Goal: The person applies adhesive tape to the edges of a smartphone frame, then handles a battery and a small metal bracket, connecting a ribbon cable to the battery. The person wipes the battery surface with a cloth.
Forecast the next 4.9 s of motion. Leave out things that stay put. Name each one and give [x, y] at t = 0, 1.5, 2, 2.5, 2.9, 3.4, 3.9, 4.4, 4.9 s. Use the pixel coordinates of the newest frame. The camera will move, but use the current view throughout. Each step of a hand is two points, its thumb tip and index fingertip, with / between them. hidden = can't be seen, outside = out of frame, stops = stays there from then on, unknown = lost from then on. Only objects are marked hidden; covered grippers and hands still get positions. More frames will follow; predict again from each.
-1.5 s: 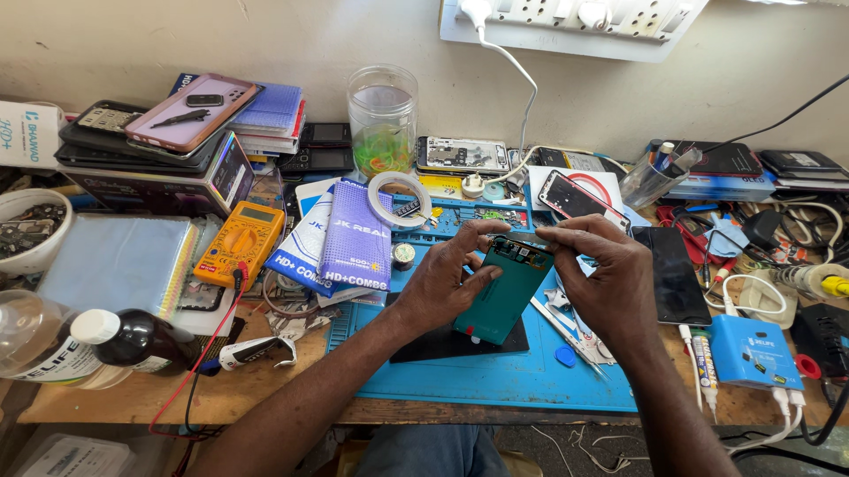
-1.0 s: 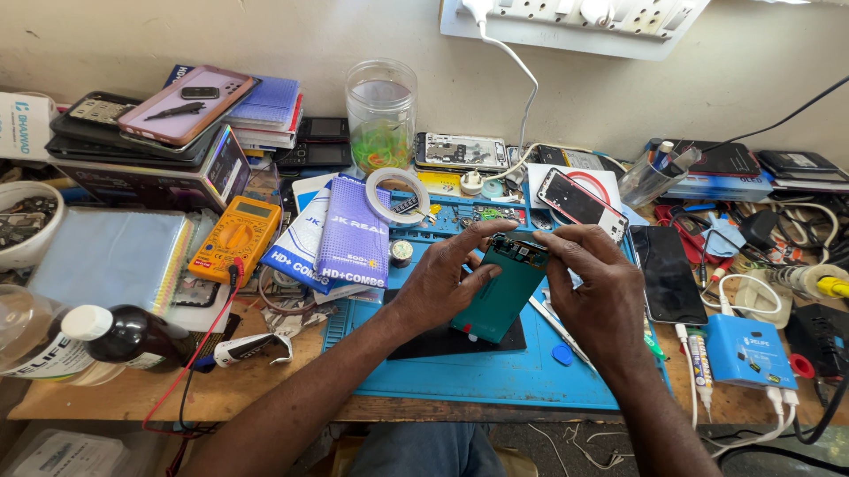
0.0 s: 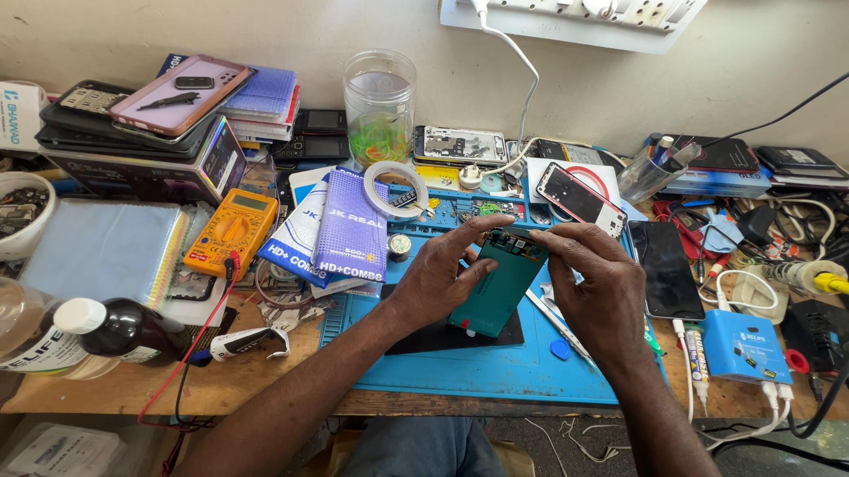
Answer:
left hand: [496, 267]/[511, 216] [506, 223]/[498, 223] [498, 224]/[494, 222] [494, 224]/[488, 223] [497, 226]/[492, 225] [493, 246]/[492, 233] [500, 251]/[500, 236] stops
right hand: [549, 250]/[535, 228] [548, 247]/[540, 230] [539, 243]/[530, 225] [536, 241]/[525, 224] [541, 243]/[530, 225] [527, 236]/[526, 216] [516, 232]/[520, 224] [523, 233]/[521, 222] [523, 238]/[525, 227]

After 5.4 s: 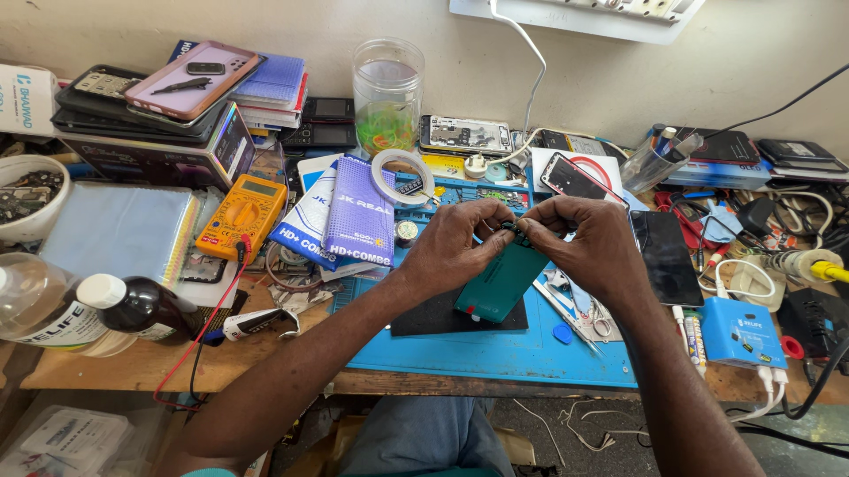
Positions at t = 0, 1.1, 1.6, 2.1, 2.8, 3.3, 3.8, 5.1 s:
teal-backed phone display panel with ribbon cable: [504, 274] [499, 272] [495, 270] [494, 269] [494, 272] [513, 284] [521, 285] [510, 283]
left hand: [511, 239]/[513, 226] [509, 224]/[509, 217] [501, 229]/[510, 214] [498, 231]/[499, 222] [495, 221]/[500, 214] [527, 262]/[520, 244] [537, 259]/[533, 247] [530, 236]/[538, 217]
right hand: [526, 227]/[528, 218] [538, 237]/[536, 223] [528, 247]/[531, 220] [532, 245]/[534, 230] [522, 233]/[522, 226] [542, 250]/[537, 241] [554, 255]/[556, 247] [549, 245]/[554, 229]

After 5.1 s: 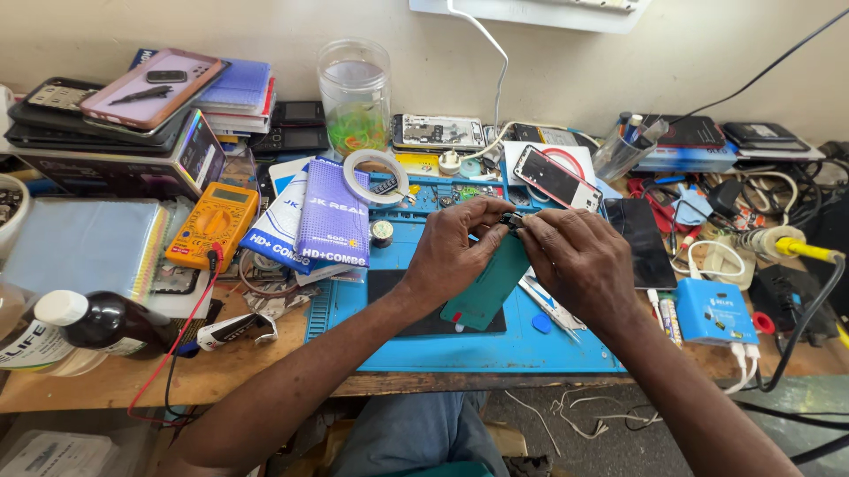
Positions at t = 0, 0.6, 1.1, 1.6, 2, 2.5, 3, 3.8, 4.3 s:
teal-backed phone display panel with ribbon cable: [488, 277] [481, 292] [475, 301] [473, 307] [471, 308] [460, 302] [456, 304] [450, 314] [446, 304]
left hand: [505, 229]/[513, 210] [502, 233]/[505, 214] [500, 243]/[504, 223] [498, 246]/[502, 227] [500, 249]/[506, 234] [496, 252]/[503, 239] [493, 255]/[498, 242] [488, 260]/[493, 246] [484, 266]/[494, 252]
right hand: [524, 237]/[528, 221] [512, 240]/[518, 226] [510, 242]/[522, 238] [506, 254]/[512, 244] [508, 255]/[520, 247] [514, 256]/[520, 252] [508, 259]/[511, 254] [504, 271]/[507, 259] [509, 274]/[504, 266]

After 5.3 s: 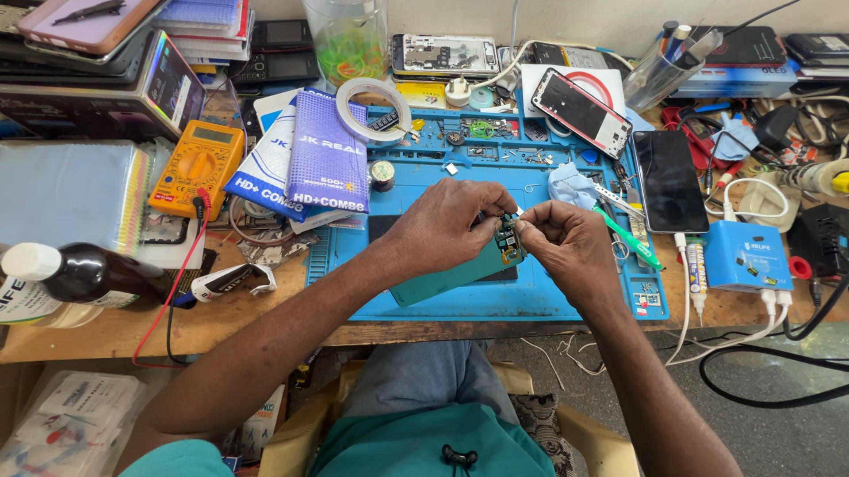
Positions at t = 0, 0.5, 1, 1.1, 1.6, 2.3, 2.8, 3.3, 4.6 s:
right hand: [519, 226]/[516, 228] [516, 230]/[513, 229] [522, 228]/[513, 225] [520, 231]/[515, 227] [516, 228]/[513, 232] [512, 238]/[514, 216] [495, 241]/[502, 216] [523, 228]/[510, 226] [496, 222]/[500, 243]

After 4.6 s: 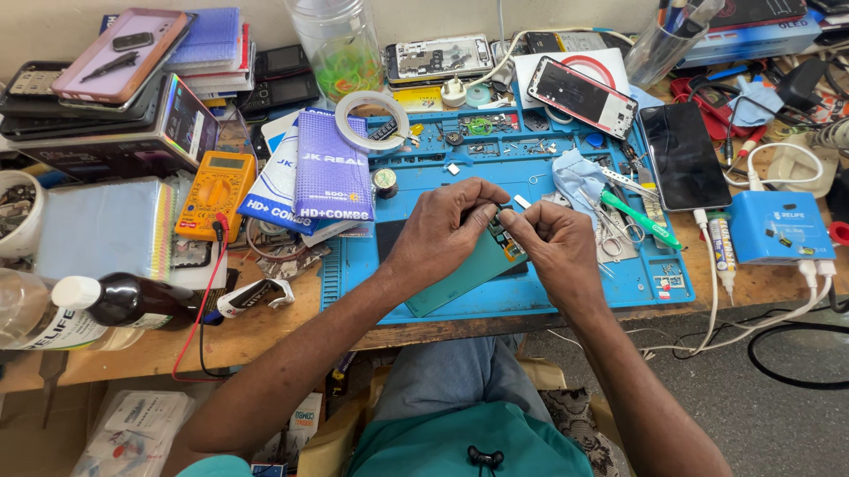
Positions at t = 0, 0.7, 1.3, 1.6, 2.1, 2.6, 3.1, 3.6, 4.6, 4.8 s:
left hand: [494, 212]/[503, 199] [508, 234]/[504, 215] [502, 225]/[501, 213] [502, 217]/[503, 213] [503, 219]/[501, 215] [506, 212]/[501, 204] [498, 228]/[499, 206] [490, 219]/[498, 207] [499, 240]/[502, 213] [501, 246]/[505, 218]
right hand: [506, 218]/[513, 239] [516, 225]/[516, 228] [517, 224]/[511, 229] [513, 226]/[513, 229] [515, 237]/[519, 239] [520, 244]/[514, 241] [515, 253]/[504, 240] [509, 234]/[509, 240] [518, 233]/[514, 227] [519, 237]/[516, 240]

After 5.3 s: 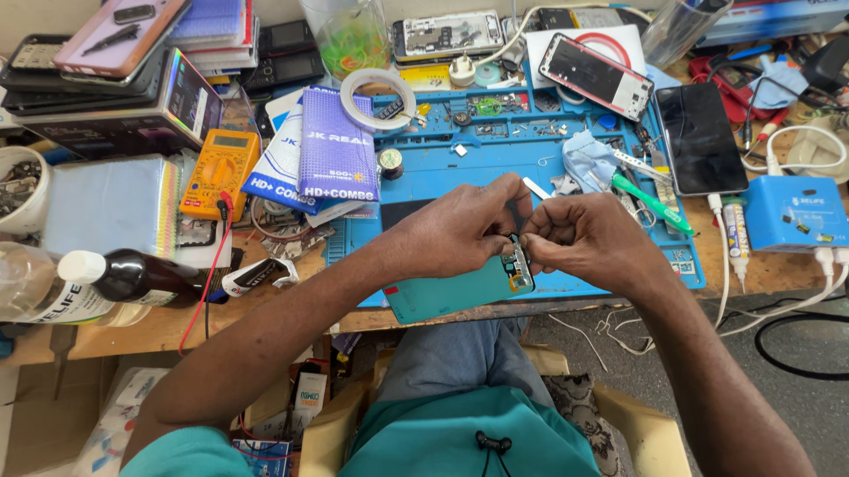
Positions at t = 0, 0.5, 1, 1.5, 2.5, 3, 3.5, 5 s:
teal-backed phone display panel with ribbon cable: [458, 280] [457, 280] [452, 277] [448, 273] [512, 174] [463, 227] [457, 235] [457, 235]
left hand: [508, 248]/[519, 209] [501, 237]/[515, 205] [503, 236]/[506, 210] [499, 224]/[499, 198] [451, 165]/[443, 100] [415, 230]/[407, 205] [459, 311]/[453, 236] [385, 287]/[387, 244]
right hand: [525, 241]/[528, 250] [525, 238]/[524, 242] [519, 245]/[522, 249] [524, 258]/[525, 264] [595, 171]/[591, 173] [566, 230]/[563, 204] [491, 303]/[515, 233] [546, 247]/[539, 216]

